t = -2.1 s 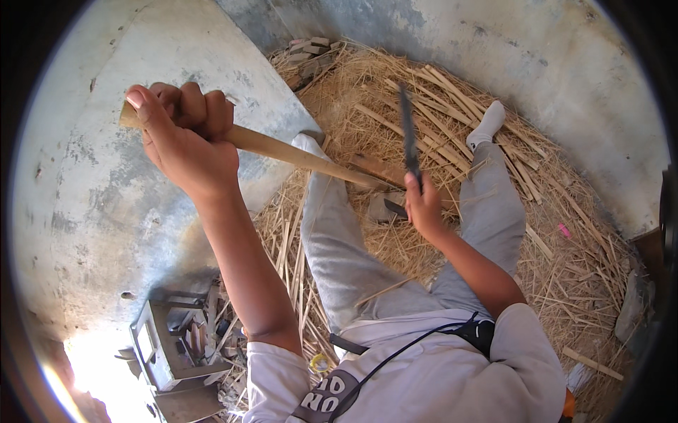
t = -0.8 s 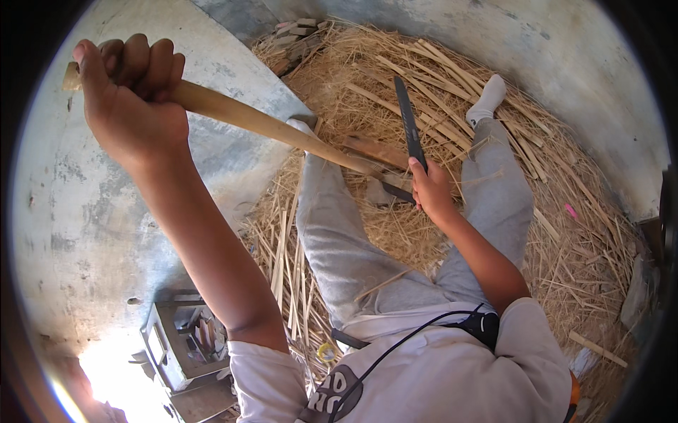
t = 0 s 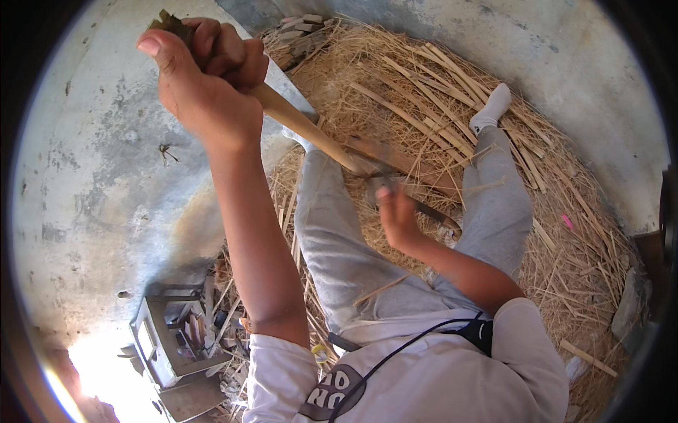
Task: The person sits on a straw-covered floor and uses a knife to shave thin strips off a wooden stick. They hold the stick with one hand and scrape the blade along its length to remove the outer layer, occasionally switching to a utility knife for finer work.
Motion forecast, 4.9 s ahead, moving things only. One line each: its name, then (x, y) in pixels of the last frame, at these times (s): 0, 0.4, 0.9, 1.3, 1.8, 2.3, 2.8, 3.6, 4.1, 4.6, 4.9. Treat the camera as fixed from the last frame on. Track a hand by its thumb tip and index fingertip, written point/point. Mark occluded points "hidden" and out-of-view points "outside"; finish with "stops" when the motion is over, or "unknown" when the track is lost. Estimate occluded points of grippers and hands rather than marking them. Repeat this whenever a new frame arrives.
long bamboo stick: (278, 108) (261, 117) (238, 135) (233, 153) (238, 152) (243, 155) (246, 162) (249, 171) (241, 134) (261, 109) (270, 109)
black-handled knife: (381, 185) (396, 117) (349, 179) (359, 173) (379, 185) (384, 185) (384, 182) (412, 206) stops
wooden-handled machete: (428, 210) (428, 210) (428, 210) (428, 210) (428, 210) (428, 210) (428, 210) (421, 207) (396, 189) (383, 198) (375, 192)
left hand: (127, 52)/(204, 45) (108, 79)/(179, 77) (94, 119)/(149, 111) (90, 149)/(134, 143) (88, 145)/(131, 145) (86, 152)/(130, 155) (90, 160)/(130, 161) (92, 176)/(134, 169) (100, 108)/(147, 103) (122, 57)/(172, 61) (122, 52)/(170, 59)
right hand: (383, 183)/(382, 196) (374, 178)/(373, 187) (361, 205)/(366, 212) (368, 204)/(372, 207) (376, 214)/(381, 222) (371, 210)/(377, 214) (373, 216)/(378, 218) (440, 219)/(447, 218) (410, 203)/(414, 203) (378, 217)/(385, 223) (371, 214)/(374, 216)

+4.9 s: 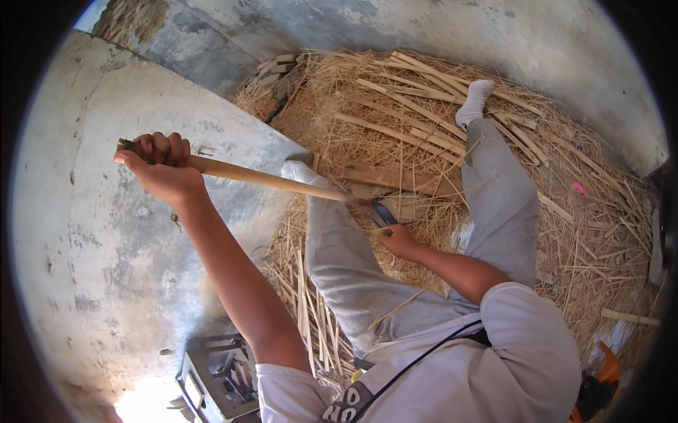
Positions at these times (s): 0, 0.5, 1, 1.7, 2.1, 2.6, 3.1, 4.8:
long bamboo stick: (246, 176) (243, 191) (240, 204) (232, 200) (234, 202) (219, 200) (240, 194) hidden
wooden-handled machete: (373, 219) (395, 232) (390, 227) (373, 212) (390, 216) (378, 204) (391, 209) (398, 234)
left hand: (109, 160)/(151, 154) (106, 185)/(141, 183) (95, 209)/(126, 202) (82, 229)/(117, 213) (86, 228)/(119, 216) (46, 244)/(81, 246) (64, 224)/(100, 216) unknown
right hand: (380, 237)/(384, 238) (398, 254)/(405, 255) (394, 249)/(399, 247) (386, 239)/(393, 237) (403, 242)/(410, 244) (390, 234)/(398, 235) (395, 235)/(402, 234) (512, 170)/(516, 175)

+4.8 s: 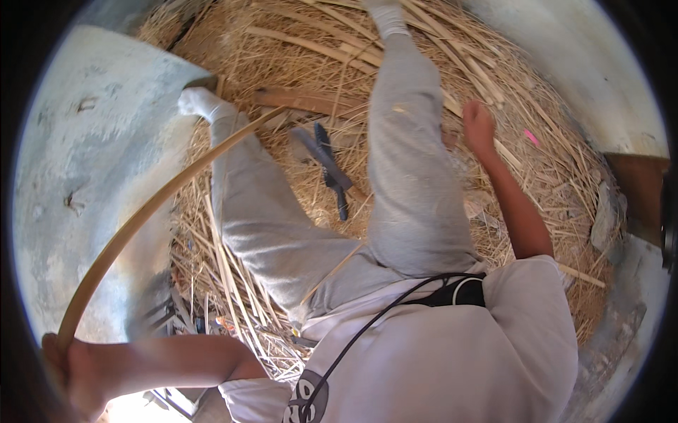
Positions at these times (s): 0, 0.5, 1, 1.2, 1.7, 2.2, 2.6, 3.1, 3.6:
long bamboo stick: hidden hidden (146, 243) (163, 262) (261, 206) (352, 195) (399, 83) (106, 162) (144, 191)
blue utility knife: hidden hidden hidden hidden (493, 110) (566, 17) outside (435, 226) (389, 280)
right hand: (465, 102)/(467, 108) (400, 133)/(401, 131) (431, 152)/(433, 148) (454, 164)/(457, 160) (460, 129)/(457, 122) outside outside (416, 239)/(415, 213) (390, 305)/(399, 266)

